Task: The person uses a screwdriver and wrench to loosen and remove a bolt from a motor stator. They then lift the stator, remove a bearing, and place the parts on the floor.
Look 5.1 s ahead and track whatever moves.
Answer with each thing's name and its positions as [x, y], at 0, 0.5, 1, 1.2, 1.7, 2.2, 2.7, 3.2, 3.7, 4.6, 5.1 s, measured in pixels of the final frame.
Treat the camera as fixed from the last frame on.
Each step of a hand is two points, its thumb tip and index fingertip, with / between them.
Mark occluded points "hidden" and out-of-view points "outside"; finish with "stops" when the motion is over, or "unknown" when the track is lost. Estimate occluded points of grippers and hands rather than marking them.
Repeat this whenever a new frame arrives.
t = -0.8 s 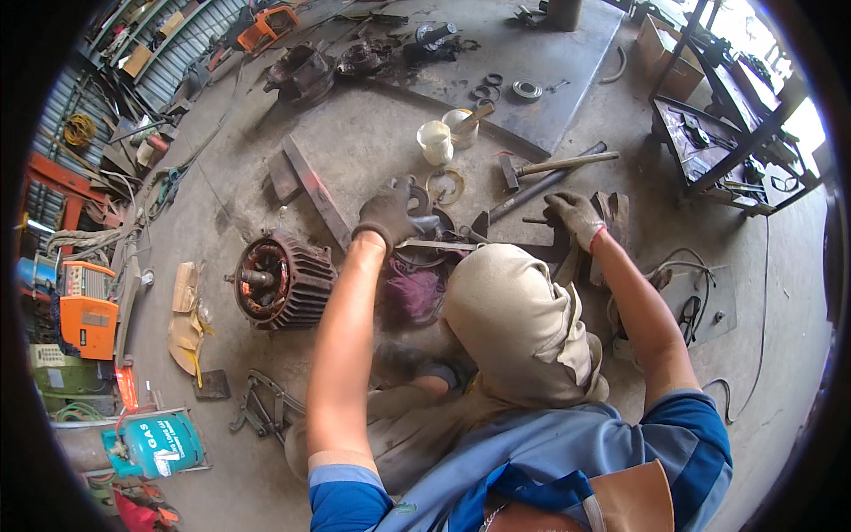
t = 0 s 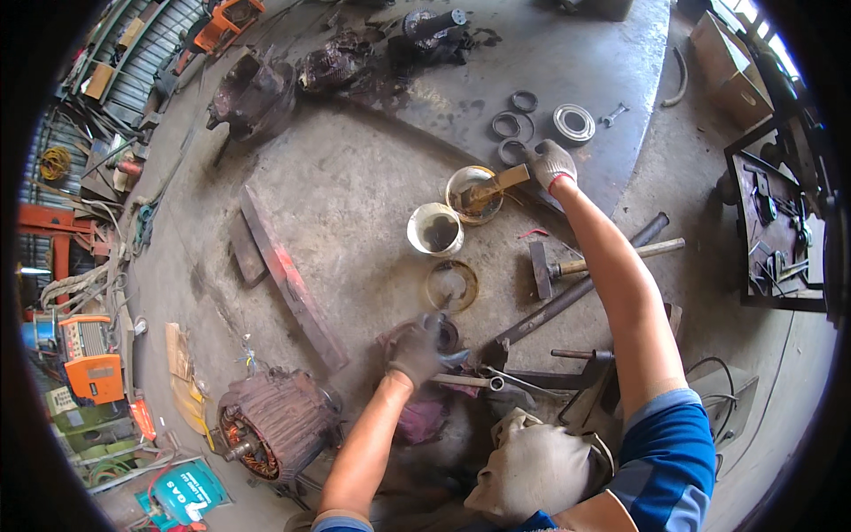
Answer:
large silver ball bearing: [573, 124] [573, 124] [573, 124] [573, 124] [573, 124] [573, 124] [569, 120] [569, 119] [593, 185] [447, 336] [471, 339]
small dark metal ring: [524, 101] [524, 101] [522, 94] [526, 98] [551, 128] [548, 174] [573, 118] [574, 118] [608, 177] [462, 330] [489, 335]
small dark metal ring: [507, 125] [507, 125] [522, 127] [529, 128] [548, 131] [546, 178] hidden hidden hidden hidden hidden
dark greasy round bearing: [440, 334] [439, 348] [434, 353] [440, 358] [438, 357] [426, 361] [427, 360] [430, 363] [432, 371] [404, 359] [421, 323]
left hand: [461, 355]/[439, 314] [467, 371]/[444, 332] [453, 370]/[432, 332] [458, 380]/[435, 341] [458, 377]/[436, 338] [457, 389]/[438, 350] [457, 388]/[437, 351] [458, 391]/[436, 351] [453, 392]/[435, 353] [424, 374]/[395, 334] [442, 342]/[421, 309]
right hand: [524, 152]/[539, 150] [538, 145]/[539, 140] [531, 108]/[528, 107] [533, 107]/[529, 106] [555, 146]/[553, 145] [556, 188]/[558, 186] [577, 126]/[579, 125] [570, 137]/[573, 115] [601, 177]/[595, 178] [464, 351]/[455, 326] [480, 368]/[490, 331]

